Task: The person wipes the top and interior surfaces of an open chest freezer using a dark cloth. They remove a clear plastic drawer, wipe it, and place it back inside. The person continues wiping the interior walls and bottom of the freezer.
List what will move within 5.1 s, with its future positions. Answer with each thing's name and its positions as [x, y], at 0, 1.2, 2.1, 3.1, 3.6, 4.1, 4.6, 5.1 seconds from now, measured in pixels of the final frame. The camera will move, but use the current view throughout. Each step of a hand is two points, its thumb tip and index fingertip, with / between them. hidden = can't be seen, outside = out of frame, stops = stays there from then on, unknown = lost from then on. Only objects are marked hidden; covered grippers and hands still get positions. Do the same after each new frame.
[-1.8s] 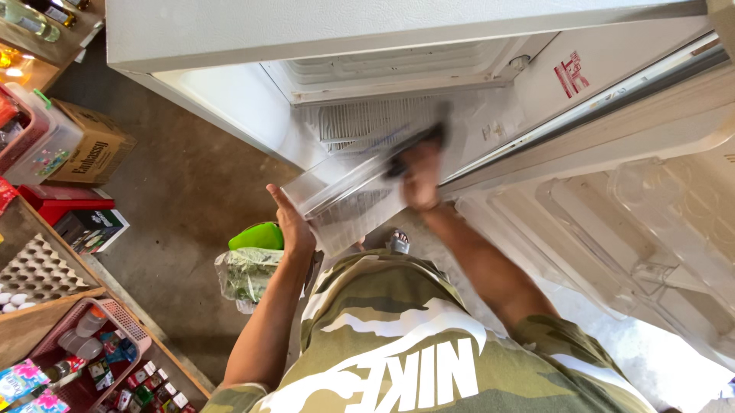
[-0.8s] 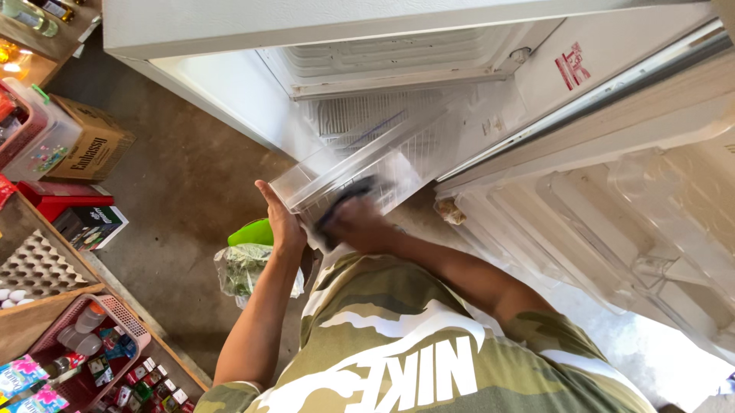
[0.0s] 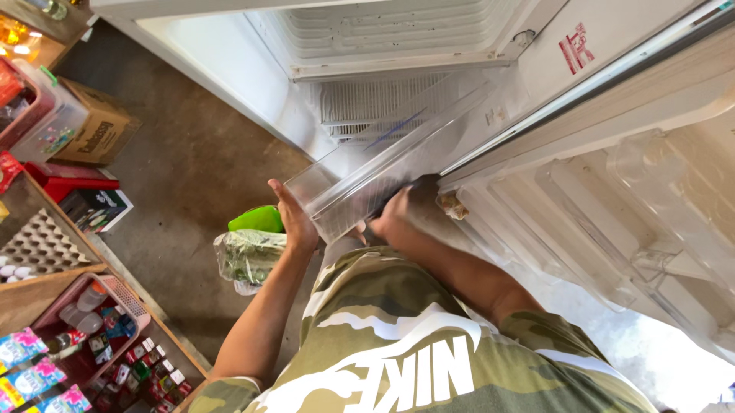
dark cloth: [408, 193] [455, 155] [476, 215] [470, 178] [460, 144] [457, 122] [454, 97] [418, 116]
clear plastic drawer: [396, 155] [378, 197] [399, 190] [403, 132] [397, 111] [396, 96] [402, 87] [374, 78]
left hand: [273, 186]/[306, 196] [239, 207]/[266, 192] [305, 231]/[302, 190] [307, 162]/[309, 134] [299, 129]/[308, 118] [288, 123]/[300, 123] [329, 94]/[328, 95] [330, 114]/[333, 110]
right hand: [401, 182]/[381, 183] [479, 146]/[458, 140] [498, 204]/[482, 196] [506, 179]/[484, 165] [497, 145]/[475, 136] [488, 120]/[465, 114] [475, 82]/[459, 84] [438, 110]/[428, 105]

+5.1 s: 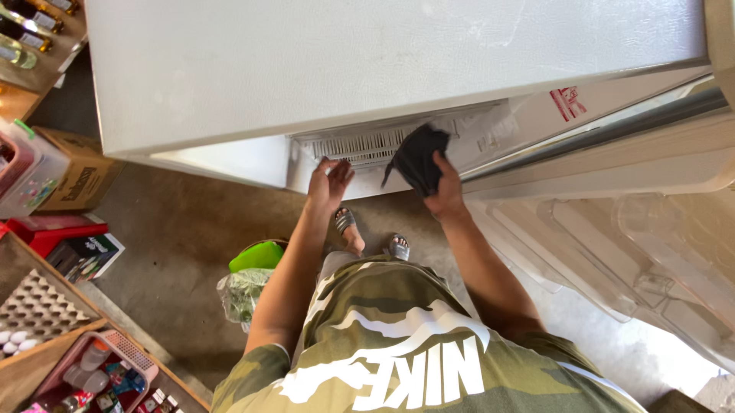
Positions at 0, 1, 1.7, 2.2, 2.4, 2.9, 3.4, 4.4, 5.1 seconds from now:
dark cloth: [419, 157] [246, 145] [271, 158] [287, 189] [323, 187] [519, 96] [489, 132] [464, 134] [409, 126]
left hand: [330, 162]/[332, 156] [188, 221]/[195, 191] [186, 206]/[218, 177] [188, 207]/[218, 178] [203, 205]/[223, 177] [214, 209]/[210, 184] [216, 205]/[222, 176] [242, 203]/[207, 186] [275, 182]/[267, 179]
right hand: [439, 151]/[428, 145] [257, 173]/[247, 152] [271, 171]/[268, 161] [292, 191]/[288, 179] [347, 186]/[334, 175] [489, 126]/[507, 97] [472, 148]/[481, 123] [450, 154]/[456, 129] [427, 126]/[421, 114]

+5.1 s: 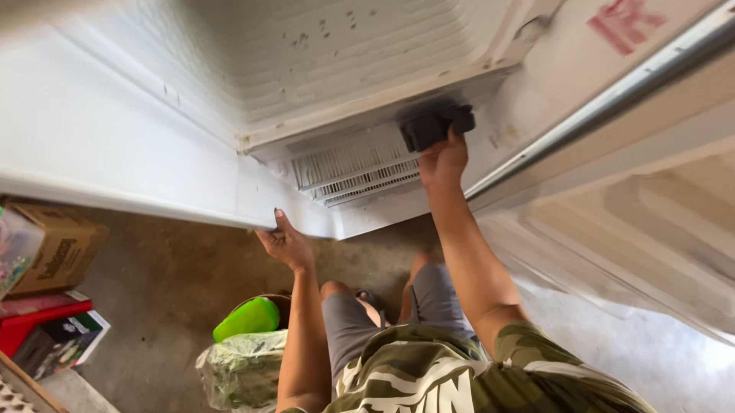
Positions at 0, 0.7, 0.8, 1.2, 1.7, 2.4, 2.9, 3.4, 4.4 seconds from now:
dark cloth: [435, 125] [303, 160] [290, 163] [309, 204] [255, 176] [260, 127] [263, 150] [267, 131] [268, 198]
left hand: [277, 213]/[267, 210] [286, 228]/[278, 193] [282, 229]/[273, 191] [267, 208]/[261, 185] [268, 210]/[269, 186] [264, 222]/[261, 192] stops
right hand: [458, 122]/[449, 108] [314, 180]/[312, 163] [302, 191]/[300, 165] [304, 226]/[294, 212] [263, 197]/[258, 152] [252, 129]/[261, 100] [264, 146]/[256, 123] [254, 127]/[251, 111] [280, 215]/[272, 183]

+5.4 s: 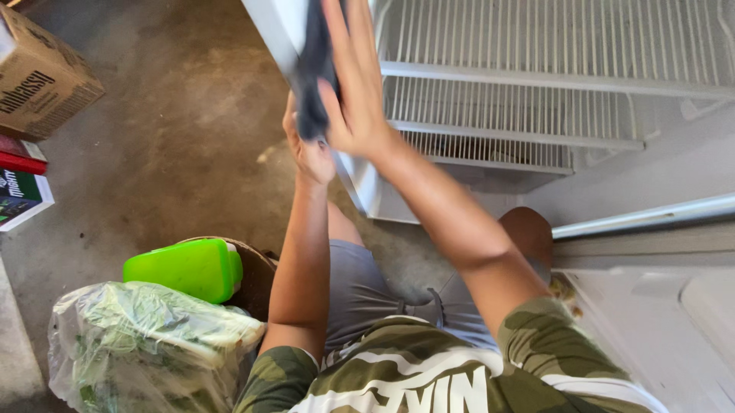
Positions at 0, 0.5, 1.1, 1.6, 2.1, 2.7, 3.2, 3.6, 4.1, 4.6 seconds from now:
dark cloth: [314, 69] [358, 125] [326, 67] [336, 85] [352, 104] [376, 149] [390, 236] [414, 193] [424, 189] [382, 162]
left hand: [291, 116]/[308, 77] [251, 129]/[299, 74] [242, 113]/[298, 67] [266, 113]/[303, 68] [308, 135]/[331, 99] [332, 143]/[341, 105] stops
right hand: [325, 85]/[341, 20] [345, 161]/[358, 120] [316, 108]/[337, 52] [319, 120]/[352, 57] [341, 137]/[357, 83] [356, 176]/[379, 141] [403, 213]/[397, 212] [424, 178]/[423, 183] [442, 185]/[435, 191] [388, 188]/[391, 159]

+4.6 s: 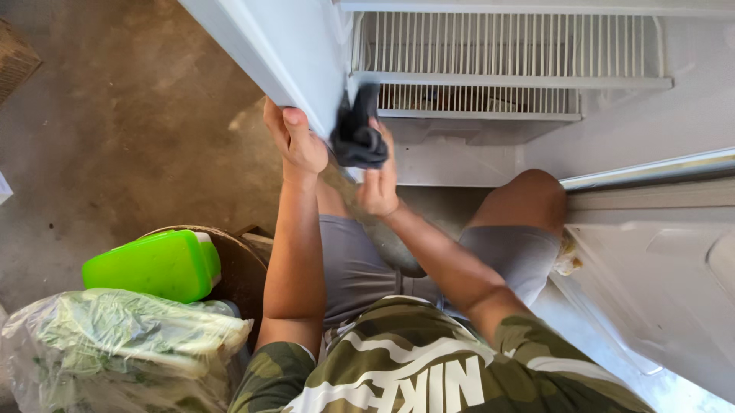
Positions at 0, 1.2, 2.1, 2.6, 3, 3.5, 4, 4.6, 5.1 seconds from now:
dark cloth: [358, 132] [365, 185] [336, 87] [348, 137] [338, 78] [342, 110] [299, 50] [302, 44] [346, 142]
left hand: [289, 116]/[298, 68] [298, 118]/[307, 84] [292, 109]/[297, 65] [289, 115]/[295, 67] [244, 113]/[285, 61] [274, 110]/[275, 56] [216, 118]/[275, 55] [229, 107]/[280, 46] [325, 105]/[289, 61]
right hand: [368, 162]/[368, 128] [372, 173]/[374, 175] [330, 140]/[344, 89] [335, 172]/[347, 133] [326, 147]/[339, 92] [318, 155]/[333, 117] [281, 112]/[301, 54] [290, 96]/[319, 17] [328, 167]/[349, 134]

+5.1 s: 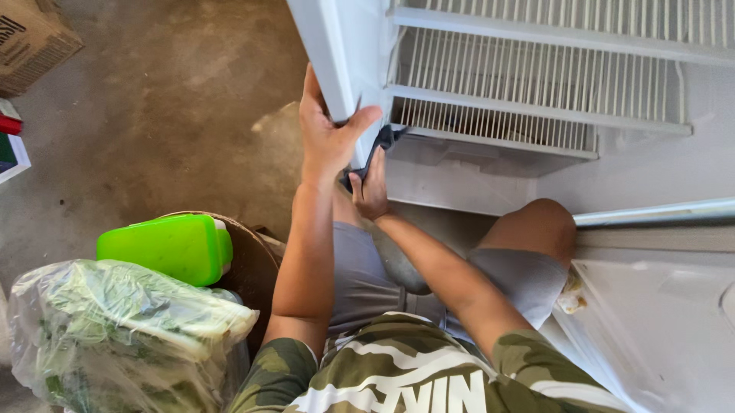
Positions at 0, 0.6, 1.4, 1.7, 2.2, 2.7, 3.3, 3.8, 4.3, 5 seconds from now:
dark cloth: [374, 151] [377, 180] [379, 169] [366, 187] [383, 136] [453, 192] [510, 199] [499, 196] [481, 197] [519, 199]
left hand: [373, 109]/[345, 66] [372, 97]/[348, 76] [375, 101]/[355, 83] [376, 99]/[355, 81] [381, 100]/[359, 84] [380, 106]/[367, 97] [383, 104]/[365, 87] [386, 102]/[372, 92] stops
right hand: [355, 173]/[379, 145] [385, 160]/[370, 157] [379, 170]/[381, 153] [379, 164]/[364, 160] [388, 149]/[387, 136] [465, 171]/[461, 183] [523, 190]/[515, 198] [467, 202]/[481, 188] [447, 199]/[466, 187] [487, 200]/[508, 188]

